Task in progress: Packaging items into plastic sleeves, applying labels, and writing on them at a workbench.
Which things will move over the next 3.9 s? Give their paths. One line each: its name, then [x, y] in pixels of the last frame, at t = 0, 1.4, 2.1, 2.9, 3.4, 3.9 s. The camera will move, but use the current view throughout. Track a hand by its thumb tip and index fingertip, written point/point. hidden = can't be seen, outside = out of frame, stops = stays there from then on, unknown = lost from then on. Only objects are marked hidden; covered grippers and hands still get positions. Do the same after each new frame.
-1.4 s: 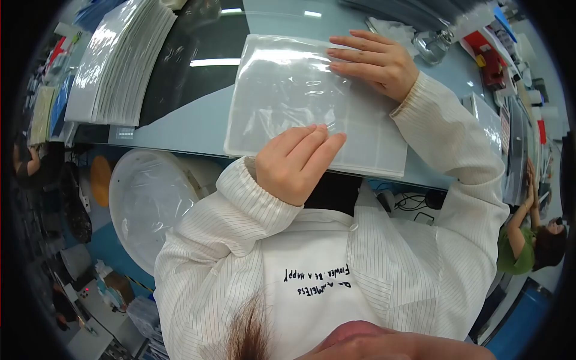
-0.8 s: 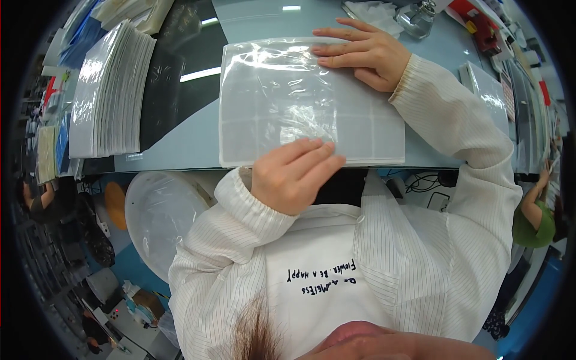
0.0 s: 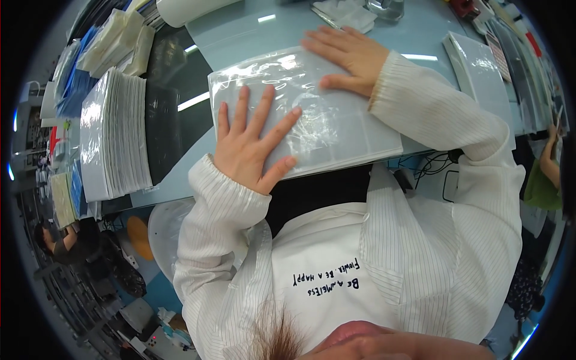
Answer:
film-wrapped pack of white label sheets: [304, 112] [281, 108] [83, 144] [88, 139] stops
left hand: [293, 151]/[292, 108] [206, 127]/[207, 120] [77, 193]/[82, 185] [81, 187]/[89, 185] [83, 187]/[95, 185] [77, 203]/[94, 210]
right hand: [321, 91]/[305, 44] [366, 92]/[351, 63] [73, 71]/[78, 73] [91, 76]/[92, 67] [94, 75]/[94, 66] [85, 44]/[88, 38]

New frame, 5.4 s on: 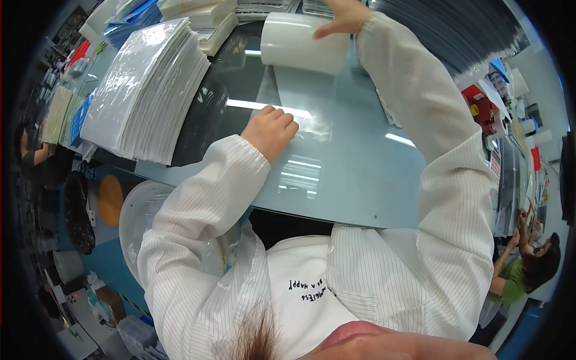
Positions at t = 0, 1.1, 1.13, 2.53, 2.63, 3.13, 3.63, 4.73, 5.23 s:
pack of white label sheets: [477, 177] [477, 177] [477, 177] [477, 177] [477, 177] [462, 190] [469, 195] [271, 132] [281, 134]
roll of clear plastic film: [304, 43] hidden hidden [357, 63] stops
left hand: [289, 132]/[289, 131] [254, 286]/[256, 280] [254, 288]/[256, 282] [285, 259]/[299, 253] [326, 245]/[336, 238] [464, 188]/[453, 179] [455, 184]/[446, 180] [232, 115]/[230, 114] [251, 115]/[245, 113]
right hand: [315, 44]/outside [311, 11]/outside [313, 7]/outside [500, 191]/[509, 177] [498, 197]/[502, 192] [484, 187]/[483, 194] [486, 187]/[481, 190] [310, 138]/[323, 134] [317, 137]/[331, 136]

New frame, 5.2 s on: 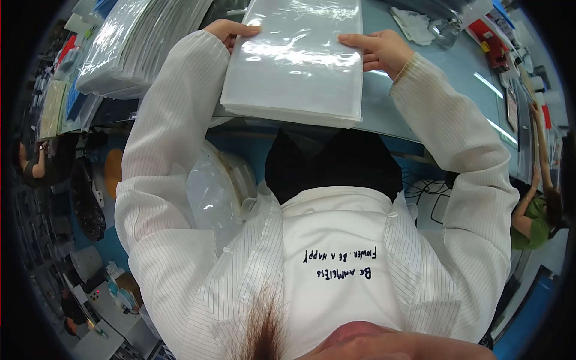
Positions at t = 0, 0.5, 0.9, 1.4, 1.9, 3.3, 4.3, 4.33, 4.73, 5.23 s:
pack of white label sheets: [297, 49] [296, 64] [297, 71] [299, 61] stops
left hand: [264, 30]/[256, 35] [221, 77]/[221, 59] [221, 114]/[226, 98] [257, 153]/[257, 141] [206, 131]/[222, 89] [257, 40]/[265, 26] [294, 98]/[312, 71] [293, 95]/[311, 66] [293, 32]/[303, 9] outside
right hand: [339, 40]/[351, 49] [380, 80]/[382, 54] [351, 144]/[347, 105] [321, 157]/[317, 141] [356, 97]/[309, 117] [352, 62]/[351, 59] [360, 118]/[332, 88] [363, 116]/[334, 89] [361, 124]/[327, 83] [404, 44]/[401, 29]

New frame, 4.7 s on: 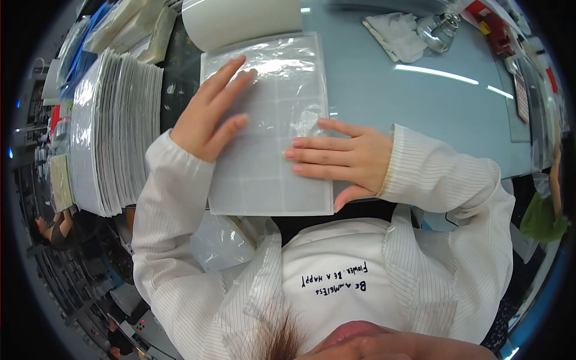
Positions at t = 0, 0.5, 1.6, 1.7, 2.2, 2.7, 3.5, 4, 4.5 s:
roll of clear plastic film: [241, 18] [241, 18] [241, 18] [241, 18] outside outside outside outside outside
slim utility knife: [380, 40] [380, 40] [416, 16] outside outside outside outside outside outside
left hand: [246, 116]/[251, 73] [238, 24]/[240, 12] [229, 17]/[217, 17] [228, 18]/[216, 22] [238, 17]/[228, 27] [239, 26]/[230, 29] [237, 41]/[236, 30] [232, 45]/[236, 35] [221, 18]/[228, 15]
right hand: [339, 212]/[299, 168] [387, 85]/[381, 58] [428, 35]/[413, 8] [400, 21]/outside outside outside outside outside outside

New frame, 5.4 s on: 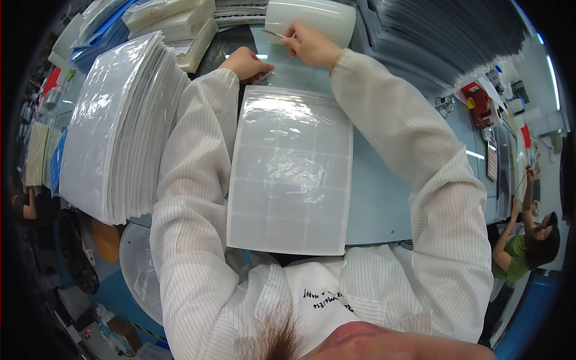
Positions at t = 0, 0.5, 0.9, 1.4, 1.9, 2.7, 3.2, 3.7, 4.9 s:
slim utility knife: [282, 37] [289, 48] [341, 62] [364, 83] [385, 107] stops
left hand: [272, 69]/[260, 75] [272, 69]/[265, 72] [270, 56]/[267, 61] [281, 11]/[293, 13] [233, 3]/[226, 4] [283, 123]/[271, 82] [258, 124]/[254, 96] [261, 130]/[258, 87] [230, 179]/[250, 171]
right hand: [281, 42]/[283, 38] [300, 50]/[298, 51] [354, 74]/[353, 76] [337, 93]/[332, 53] outside/[305, 9] outside [349, 93]/[295, 88] outside [307, 186]/[295, 161]

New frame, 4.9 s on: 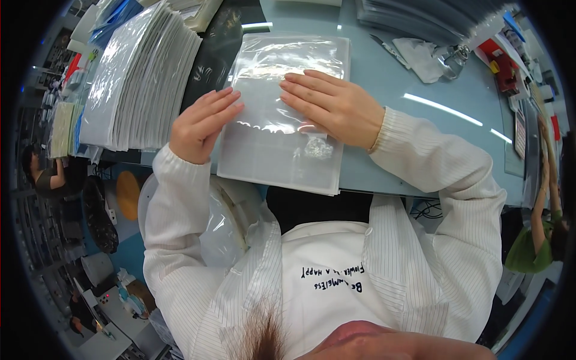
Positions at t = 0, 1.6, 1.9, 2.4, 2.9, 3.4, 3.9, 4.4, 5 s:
pack of white label sheets: [286, 110] [286, 110] [286, 110] [286, 110] [286, 111] [278, 111] [297, 116] [321, 93] [321, 93]
roll of clear plastic film: [308, 2] [308, 2] [308, 2] [308, 2] [308, 2] [308, 2] [308, 2] [308, 2] outside
left hand: [225, 117]/[243, 107] [290, 89]/[296, 51] [283, 84]/[281, 46] [259, 223]/[264, 205] [257, 184]/[276, 178] [250, 171]/[260, 175] [207, 143]/[210, 143] [199, 30]/[200, 46] outside
right hand: [303, 123]/[286, 94] [335, 205]/[309, 137] [335, 206]/[307, 133] [305, 99]/[290, 51] [290, 39]/[299, 42] [275, 45]/[291, 42] [349, 92]/[361, 97] [488, 73]/[471, 96] unknown

